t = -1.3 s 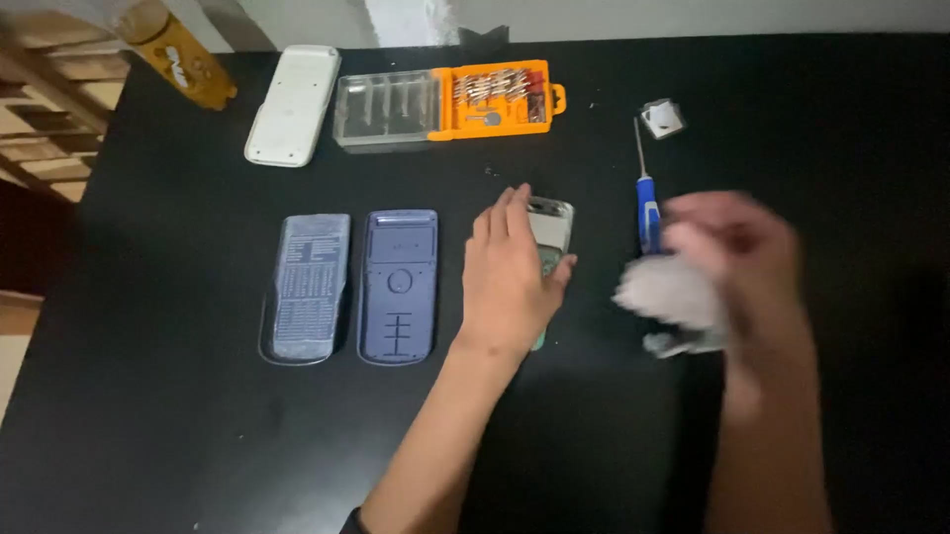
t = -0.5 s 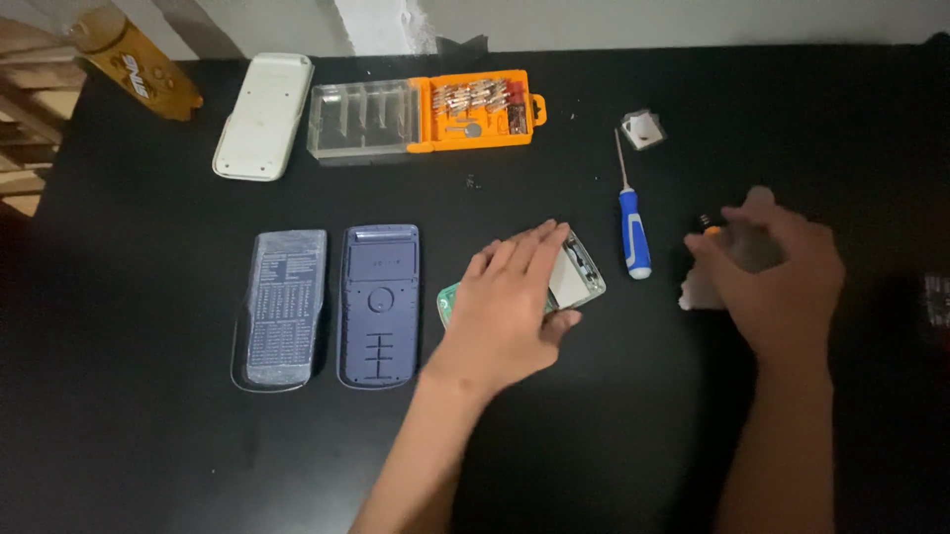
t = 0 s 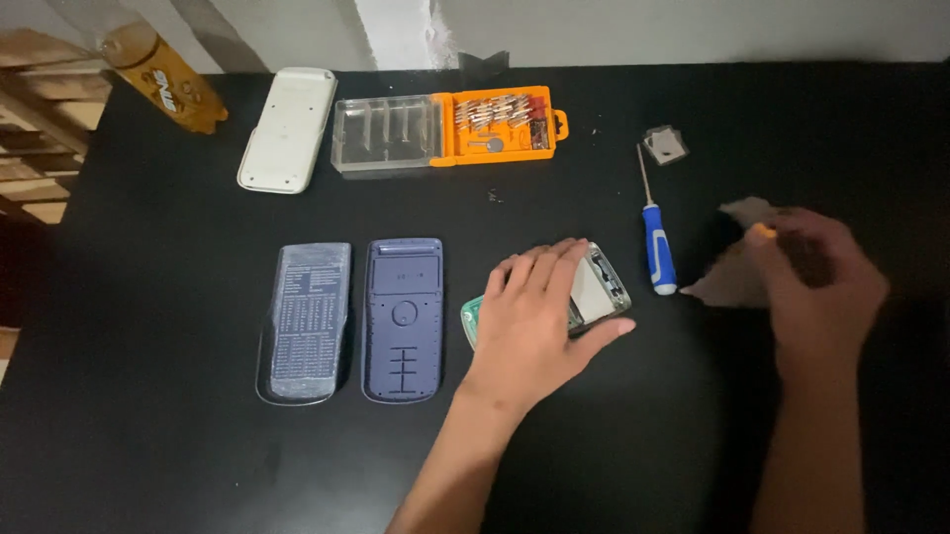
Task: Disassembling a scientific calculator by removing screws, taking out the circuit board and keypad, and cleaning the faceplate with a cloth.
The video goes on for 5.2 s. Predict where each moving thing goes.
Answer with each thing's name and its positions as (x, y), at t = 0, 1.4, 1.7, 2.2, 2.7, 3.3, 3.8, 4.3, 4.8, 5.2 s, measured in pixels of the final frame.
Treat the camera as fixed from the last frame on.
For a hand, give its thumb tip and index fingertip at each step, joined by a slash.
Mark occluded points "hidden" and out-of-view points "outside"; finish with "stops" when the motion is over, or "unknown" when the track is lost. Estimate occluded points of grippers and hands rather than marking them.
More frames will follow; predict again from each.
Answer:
calculator body with green circuit board: (561, 300) (498, 316) stops
orange and black screwdriver: (778, 243) (835, 255) (832, 254) (775, 255) (680, 283) (681, 282) (676, 287) (680, 288) (667, 305) (644, 300)
small metal screwdriver bit: hidden hidden hidden (591, 223) (621, 264) (635, 264) (634, 271) (624, 268) (632, 275) (619, 271)
left hand: (629, 320)/(587, 246) (465, 139)/(465, 131) (471, 147)/(499, 111) (589, 237)/(585, 184) (611, 256)/(614, 238) (631, 268)/(634, 246) (626, 266)/(628, 259) (618, 258)/(622, 260) (628, 267)/(628, 269) (618, 264)/(618, 262)
right hand: (759, 249)/(783, 217) (850, 224)/(853, 209) (842, 225)/(850, 205) (749, 263)/(755, 237) (654, 299)/(649, 269) (656, 300)/(648, 269) (646, 302)/(642, 279) (631, 300)/(629, 271) (662, 284)/(633, 288) (642, 295)/(624, 281)

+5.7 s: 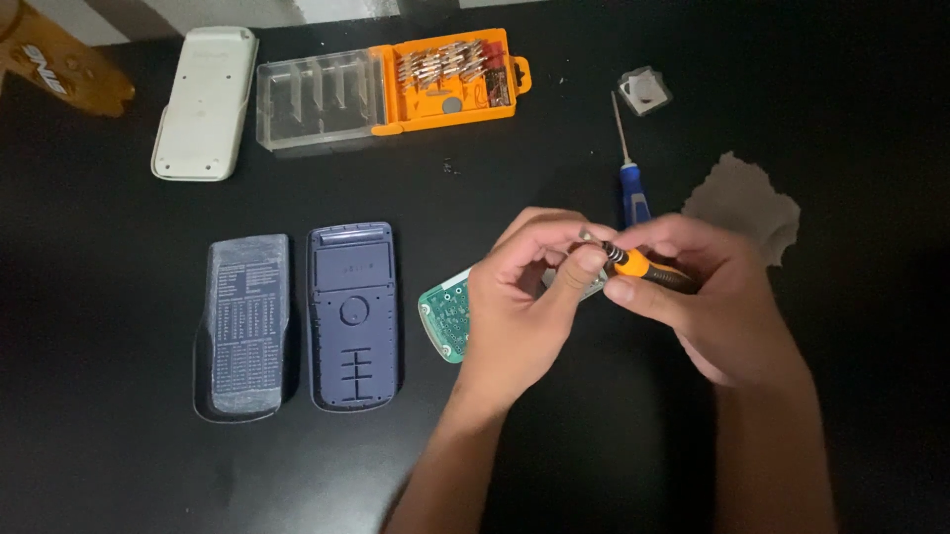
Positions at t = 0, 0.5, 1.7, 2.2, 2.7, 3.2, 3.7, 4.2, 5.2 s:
orange and black screwdriver: (647, 268) (628, 273) (634, 273) (642, 269) (647, 269) (644, 271) (644, 278) (626, 299) (629, 259)
small metal screwdriver bit: (591, 239) (582, 249) (581, 254) (591, 252) (587, 252) (588, 255) hidden hidden (549, 232)
left hand: (602, 252)/(608, 233) (603, 257)/(608, 252) (576, 255)/(578, 245) (589, 250)/(594, 246) (576, 247)/(581, 243) (576, 248)/(581, 247) (588, 264)/(594, 267) (579, 259)/(580, 272) (577, 250)/(581, 211)
right hand: (609, 293)/(607, 252) (614, 281)/(584, 265) (615, 290)/(591, 262) (606, 290)/(601, 243) (611, 289)/(603, 251) (605, 288)/(595, 237) (619, 292)/(604, 269) (615, 280)/(601, 289) (685, 268)/(619, 226)

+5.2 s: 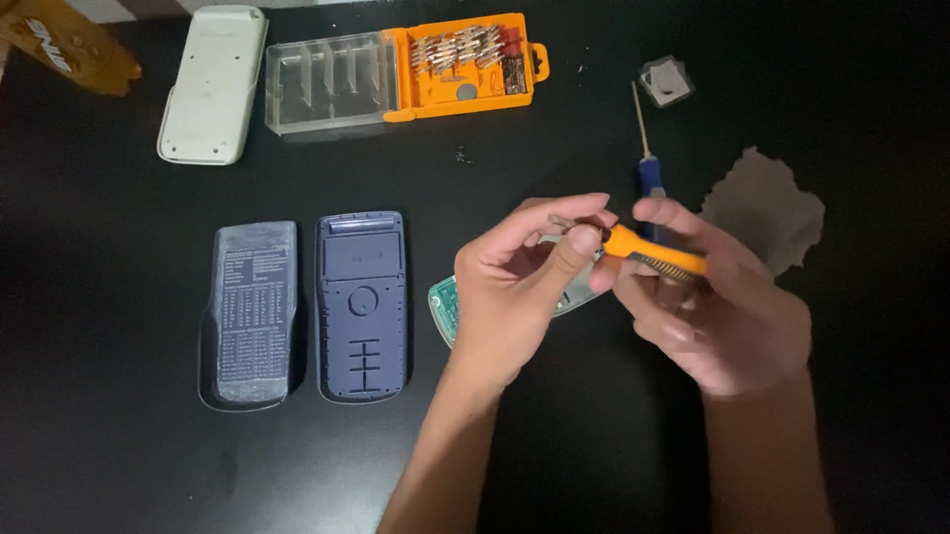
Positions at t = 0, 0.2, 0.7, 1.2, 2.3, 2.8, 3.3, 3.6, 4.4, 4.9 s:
calculator body with green circuit board: (447, 307) (447, 307) (447, 307) (447, 307) (556, 283) (535, 279) stops
orange and black screwdriver: (646, 252) (670, 222) (683, 217) (699, 211) (729, 182) (689, 190) (682, 197) (679, 193) (689, 182) (699, 180)
small metal screwdriver bit: (564, 223) (578, 232) (591, 240) (609, 248) (642, 232) (625, 247) (622, 251) (622, 250) (628, 249) (632, 250)
left hand: (592, 241)/(598, 201) (606, 244)/(615, 208) (614, 255)/(624, 210) (639, 265)/(627, 192) (586, 336)/(601, 223) (635, 317)/(615, 222) (631, 314)/(620, 222) (633, 314)/(626, 215) (634, 316)/(620, 220) (634, 320)/(622, 227)
right hand: (704, 262)/(635, 218) (690, 234)/(658, 209) (683, 235)/(675, 197) (667, 245)/(708, 173) (679, 207)/(796, 113) (665, 223)/(728, 131) (663, 230)/(704, 143) (659, 213)/(701, 136) (674, 198)/(714, 122) (684, 190)/(719, 125)

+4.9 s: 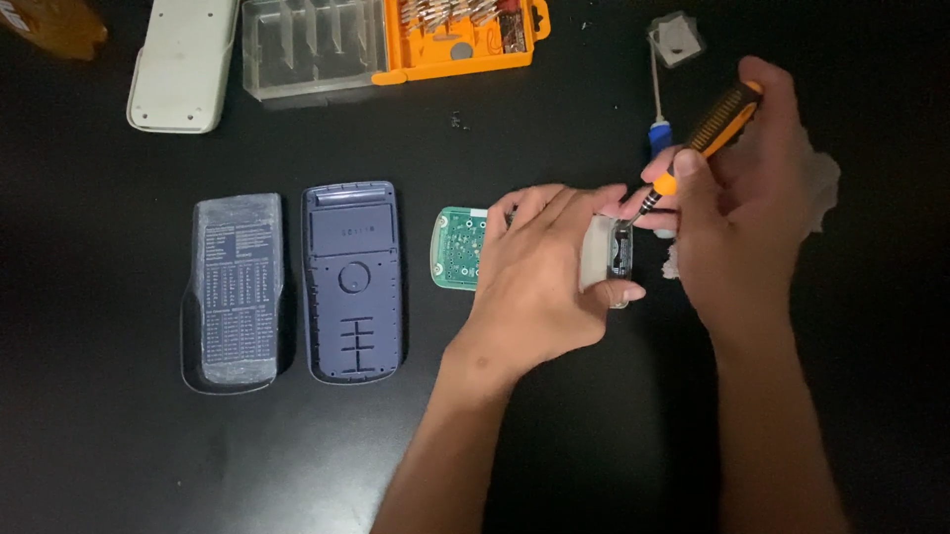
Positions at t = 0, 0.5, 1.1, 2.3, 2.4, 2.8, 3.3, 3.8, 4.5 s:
calculator body with green circuit board: (531, 252) (531, 255) (550, 259) (550, 259) (550, 259) (530, 256) stops
orange and black screwdriver: (704, 144) (733, 146) (715, 153) (695, 164) (697, 163) (701, 161) (705, 162) (709, 164) (700, 166)
black AAA battery: (622, 251) (622, 253) (577, 210) (555, 198) (555, 198) (571, 253) (579, 263) stops
left hand: (631, 295)/(621, 198) (632, 294)/(620, 230) (577, 202)/(588, 175) (544, 189)/(564, 153) (546, 191)/(565, 154) (596, 229)/(617, 201) (605, 238)/(619, 228) (603, 240)/(622, 227) (596, 244)/(625, 230)
right hand: (687, 155)/(726, 82) (722, 149)/(787, 71) (689, 170)/(760, 89) (661, 185)/(725, 112) (670, 181)/(725, 109) (662, 188)/(741, 100) (670, 177)/(743, 103) (672, 179)/(747, 106) (657, 182)/(737, 109)

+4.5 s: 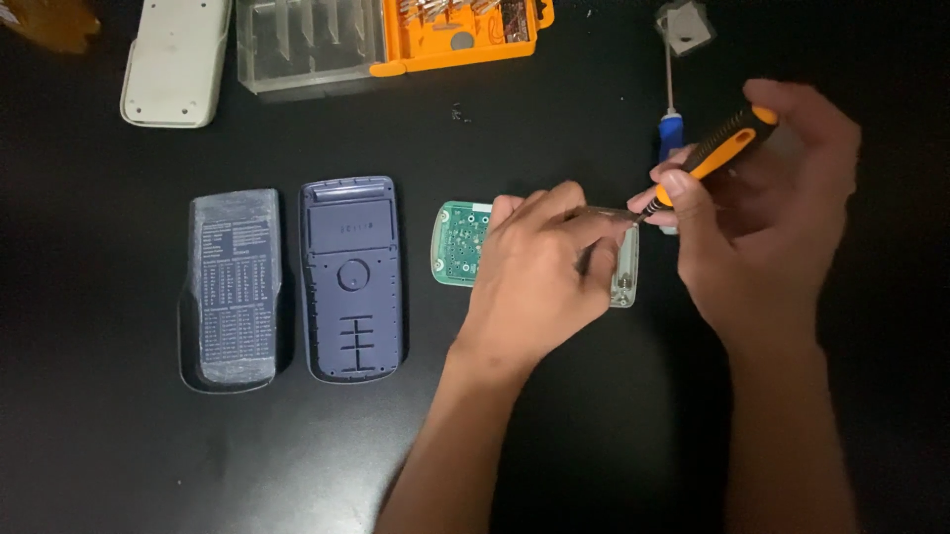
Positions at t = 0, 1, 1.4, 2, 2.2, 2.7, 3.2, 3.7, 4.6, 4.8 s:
orange and black screwdriver: (711, 157) (726, 174) (726, 174) (812, 152) (810, 153) (789, 153) (793, 151) (793, 147) (810, 142) (806, 144)
small metal screwdriver bit: (635, 220) (636, 218) (637, 220) (689, 199) (685, 203) (670, 205) (672, 204) (673, 204) (703, 223) (708, 234)
left hand: (601, 238)/(632, 224) (611, 240)/(633, 223) (613, 238)/(632, 224) (620, 231)/(628, 224) (629, 220)/(627, 221) (622, 219)/(626, 219) (616, 224)/(626, 226) (621, 222)/(616, 238) (638, 292)/(623, 209) (602, 311)/(596, 186)
right hand: (666, 174)/(752, 96) (667, 177)/(781, 129) (667, 184)/(777, 134) (760, 149)/(881, 95) (752, 150)/(869, 103) (735, 150)/(847, 104) (736, 150)/(856, 100) (735, 140)/(856, 101) (764, 140)/(874, 73) (761, 144)/(857, 72)

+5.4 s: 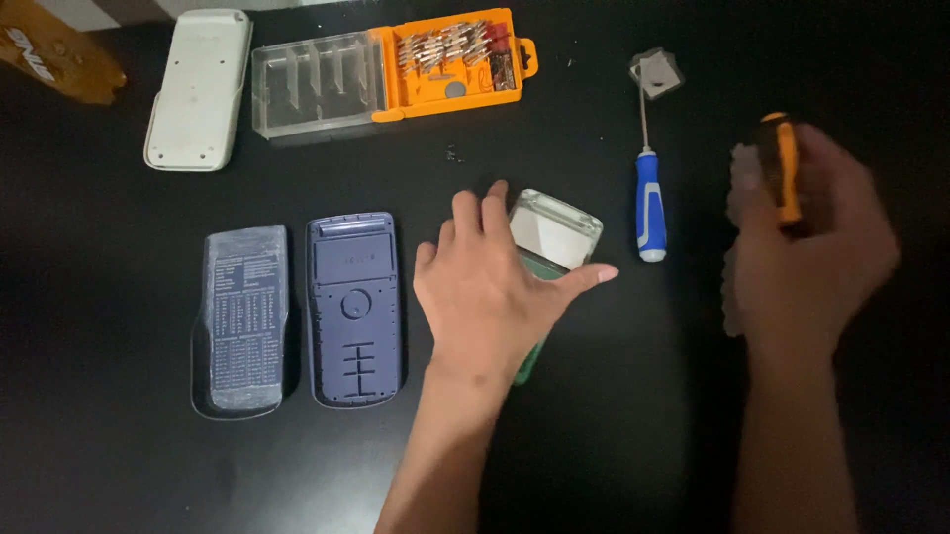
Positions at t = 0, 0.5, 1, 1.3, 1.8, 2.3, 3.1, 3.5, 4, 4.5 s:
calculator body with green circuit board: (542, 274) (535, 283) (535, 283) (535, 283) (535, 283) (535, 283) (535, 283) (530, 279) (564, 272) (567, 270)
white cleaning cloth: (739, 237) (768, 228) stops
orange and black screwdriver: (784, 171) (869, 199) (856, 197) (849, 187) (848, 187) (851, 179) (867, 164) (880, 153) (700, 167) (683, 175)
black AAA battery: hidden hidden (439, 171) (373, 214) (343, 230) stops
left hand: (611, 269)/(499, 195) (512, 234)/(503, 168) (451, 189)/(432, 142) (394, 215)/(393, 190) (372, 235)/(354, 198) (344, 248)/(361, 204) (365, 225)/(361, 178) (526, 288)/(515, 215) (613, 274)/(570, 193) (606, 267)/(591, 200)
right hand: (752, 170)/(802, 132) (845, 201)/(891, 172) (827, 201)/(875, 177) (831, 200)/(857, 176) (832, 178)/(848, 178) (809, 229)/(828, 220) unknown

